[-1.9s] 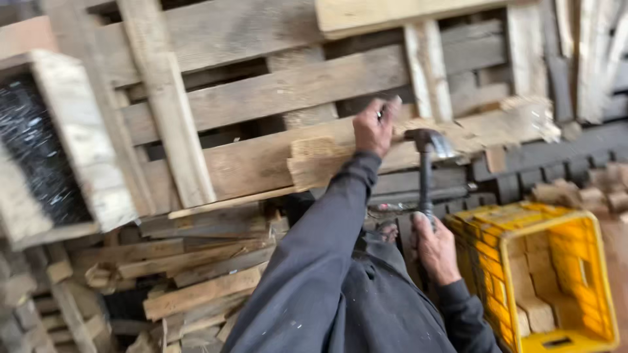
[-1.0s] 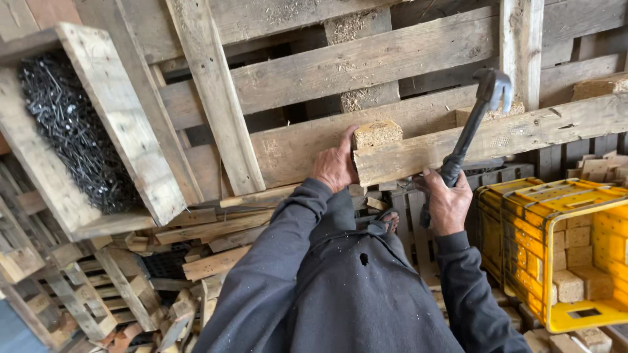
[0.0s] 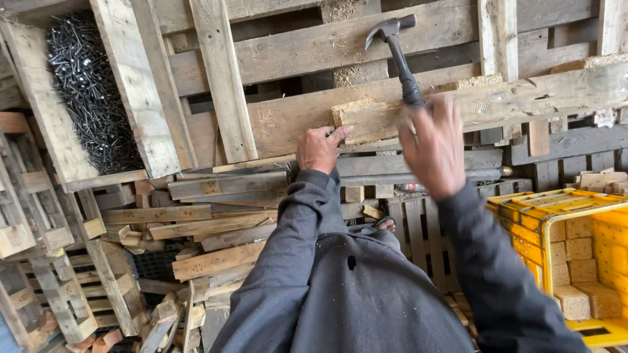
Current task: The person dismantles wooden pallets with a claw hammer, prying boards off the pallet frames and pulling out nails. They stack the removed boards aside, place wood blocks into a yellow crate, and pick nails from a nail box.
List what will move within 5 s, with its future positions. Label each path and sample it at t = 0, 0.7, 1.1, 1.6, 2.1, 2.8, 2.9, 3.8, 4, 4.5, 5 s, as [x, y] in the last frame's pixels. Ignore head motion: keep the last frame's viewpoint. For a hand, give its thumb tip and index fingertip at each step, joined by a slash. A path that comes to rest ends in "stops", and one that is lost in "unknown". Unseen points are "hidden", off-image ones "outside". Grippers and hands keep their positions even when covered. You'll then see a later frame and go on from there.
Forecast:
claw hammer with black grip: [406, 76] [403, 82] [403, 82] [403, 82] [403, 82] [406, 82] [409, 82] [412, 180] [409, 176] [409, 176] [406, 170]
weathered plank with blocks attached: [486, 106] [458, 107] [462, 107] [462, 110] [464, 108] [485, 105] stops
handful of dark nails: hidden hidden hidden hidden hidden [334, 151] [335, 148] [353, 166] [356, 156] [362, 179] [346, 120]
left hand: [352, 127]/[337, 132] [348, 125]/[337, 138] [347, 139]/[329, 100] [347, 151]/[337, 104] [353, 155]/[336, 104] [325, 131]/[339, 124] [327, 127]/[343, 123] [351, 140]/[365, 138] [352, 142]/[362, 129] [360, 152]/[366, 163] [366, 111]/[364, 115]
right hand: [405, 131]/[412, 126] [356, 144]/[368, 104] [361, 145]/[371, 134] [357, 148]/[360, 135] [360, 148]/[374, 122] [404, 120]/[423, 103] [410, 114]/[424, 102] [405, 211]/[406, 214] [402, 207]/[403, 209] [403, 202]/[404, 206] [398, 197]/[400, 199]

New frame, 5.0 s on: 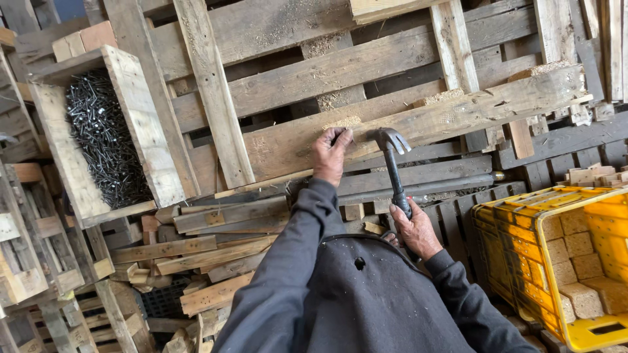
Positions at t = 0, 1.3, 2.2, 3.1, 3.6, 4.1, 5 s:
claw hammer with black grip: [395, 181] [485, 176] [573, 140] [400, 163] [393, 174] [408, 173] [386, 160]
weathered plank with blocks attached: [459, 115] [449, 117] [455, 113] [451, 114] [451, 114] [451, 114] [446, 112]
handful of dark nails: [334, 140] [323, 121] [316, 117] [322, 161] [322, 145] [320, 147] hidden
left hand: [351, 131]/[350, 135] [325, 112]/[325, 103] [314, 110]/[313, 115] [317, 139]/[324, 138] [345, 138]/[344, 135] [336, 141]/[331, 127] [350, 162]/[322, 109]
right hand: [391, 207]/[393, 209] [441, 219]/[434, 204] [565, 187]/[525, 164] [403, 193]/[406, 199] [397, 206]/[401, 212] [409, 210]/[410, 212] [396, 185]/[398, 188]

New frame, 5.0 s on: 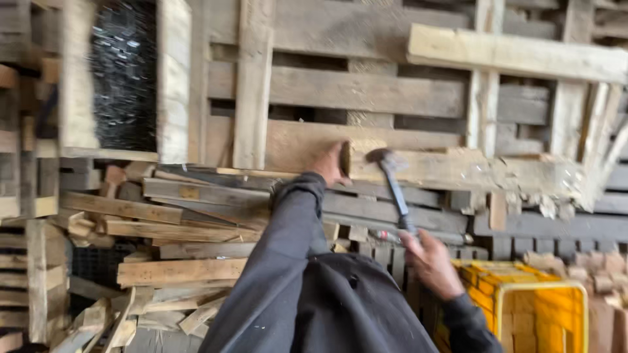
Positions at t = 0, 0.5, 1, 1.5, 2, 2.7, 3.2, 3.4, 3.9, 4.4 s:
claw hammer with black grip: [396, 196] [394, 217] [393, 103] [391, 117] stops
weathered plank with blocks attached: [463, 172] [462, 171] [470, 181] [438, 192] [407, 300] outside hidden hidden hidden hidden
handful of dark nails: hidden hidden hidden hidden hidden hidden [421, 288] [414, 225] hidden hidden
left hand: [359, 186]/[353, 129] [358, 181]/[353, 130] [313, 170]/[315, 170] [321, 160]/[314, 157] [333, 219]/[320, 216] outside [433, 267]/[434, 275] [414, 212]/[419, 215] outside outside
right hand: [401, 222]/[400, 226] [394, 239]/[397, 238] [415, 131]/[437, 115] [401, 192]/[395, 191] [395, 296]/[384, 282] outside [448, 289]/[437, 274] [438, 232]/[426, 222] [415, 30]/[416, 26] outside

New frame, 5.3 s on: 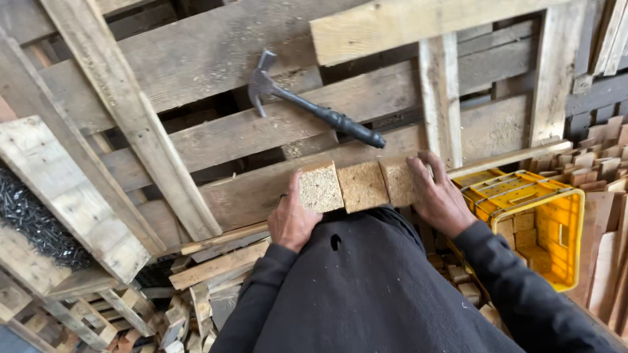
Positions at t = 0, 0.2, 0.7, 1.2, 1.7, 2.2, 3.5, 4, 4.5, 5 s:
pale chipboard block: [320, 187] [329, 186] [317, 185] [323, 184] [327, 179] [361, 163] [331, 207] stops
tan chipboard block: [363, 185] [374, 191] [376, 189] [412, 167] [415, 166] [415, 166] [415, 166] [402, 166] [416, 184] [416, 184]
speckled chipboard block: [400, 181] [405, 167] [506, 137] [517, 138] [517, 138] [517, 138] [517, 138] [517, 138] [517, 138] [505, 140]
left hand: [319, 214]/[295, 172] [338, 216]/[302, 166] [373, 213]/[350, 166] [406, 209]/[379, 148] [311, 197]/[303, 161] [355, 148]/[354, 131] [391, 201]/[379, 140] [390, 189]/[376, 135] [390, 203]/[372, 143] [485, 163]/[473, 110]
right hand: [420, 197]/[410, 158] [423, 183]/[411, 150] [521, 155]/[522, 114] [501, 169]/[514, 113] [342, 177]/[347, 157] [386, 152]/[371, 147] [377, 205]/[380, 194] [405, 190]/[412, 169] [444, 194]/[448, 178] [470, 179]/[476, 163]

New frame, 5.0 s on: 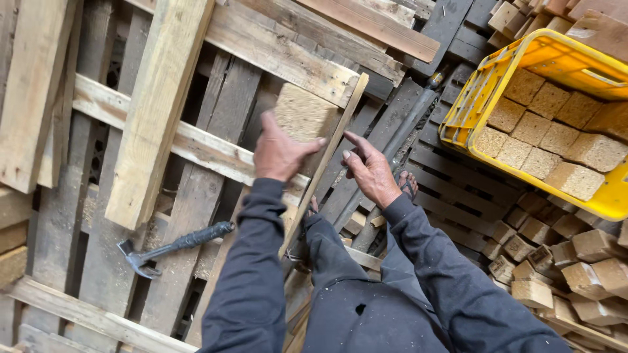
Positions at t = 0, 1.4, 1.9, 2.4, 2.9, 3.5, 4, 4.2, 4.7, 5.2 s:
speckled chipboard block: [303, 116] [309, 129] [302, 130] [298, 113] [315, 118] [288, 110] stops
pale yellow wooden plank: [162, 93] [162, 93] [162, 93] [162, 93] [162, 93] [149, 82] [153, 104] [240, 179] [274, 199] [264, 212]
left hand: [325, 139]/[277, 113] [290, 153]/[301, 123] [283, 143]/[285, 142] [308, 135]/[269, 114] [340, 139]/[294, 131] [176, 136]/[110, 116] [190, 162]/[149, 146] [247, 235]/[209, 218] [278, 258]/[237, 240] [339, 146]/[281, 113]
right hand: [345, 154]/[344, 133] [331, 162]/[330, 154] [353, 124]/[346, 94] [347, 171]/[346, 140] [342, 155]/[341, 129] [301, 156]/[296, 144] [283, 119]/[279, 104] [333, 58]/[343, 39] [346, 89]/[350, 78] [331, 147]/[347, 82]

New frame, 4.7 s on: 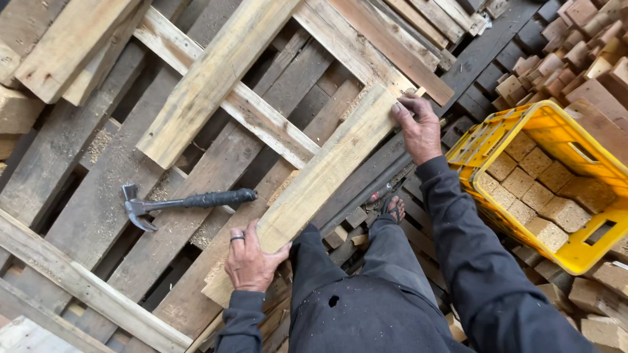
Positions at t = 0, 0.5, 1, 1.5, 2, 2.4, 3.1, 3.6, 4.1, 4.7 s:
claw hammer with black grip: [188, 202] [188, 202] [188, 202] [188, 202] [188, 202] [183, 192] [397, 216] [431, 199] [414, 178] [510, 160]
pale yellow wooden plank: [312, 186] [300, 197] [314, 190] [307, 194] [302, 192] stops
handful of dark nails: hidden hidden hidden hidden [258, 208] [221, 249] [309, 222] [356, 156] [359, 118] [369, 108]
left hand: [289, 247]/[254, 221] [377, 155]/[334, 112] [371, 156]/[333, 124] [374, 152]/[335, 119] [241, 197]/[245, 186] [200, 228]/[211, 225] [302, 208]/[310, 207] [365, 140]/[364, 138] [376, 116]/[373, 108] [373, 109]/[380, 94]
right hand: [396, 108]/[400, 100] [364, 155]/[396, 102] [347, 163]/[379, 110] [355, 155]/[384, 107] [293, 165]/[287, 153] [228, 191]/[217, 174] [391, 240]/[395, 240] [410, 224]/[411, 222] [402, 203]/[403, 208] [494, 187]/[473, 193]

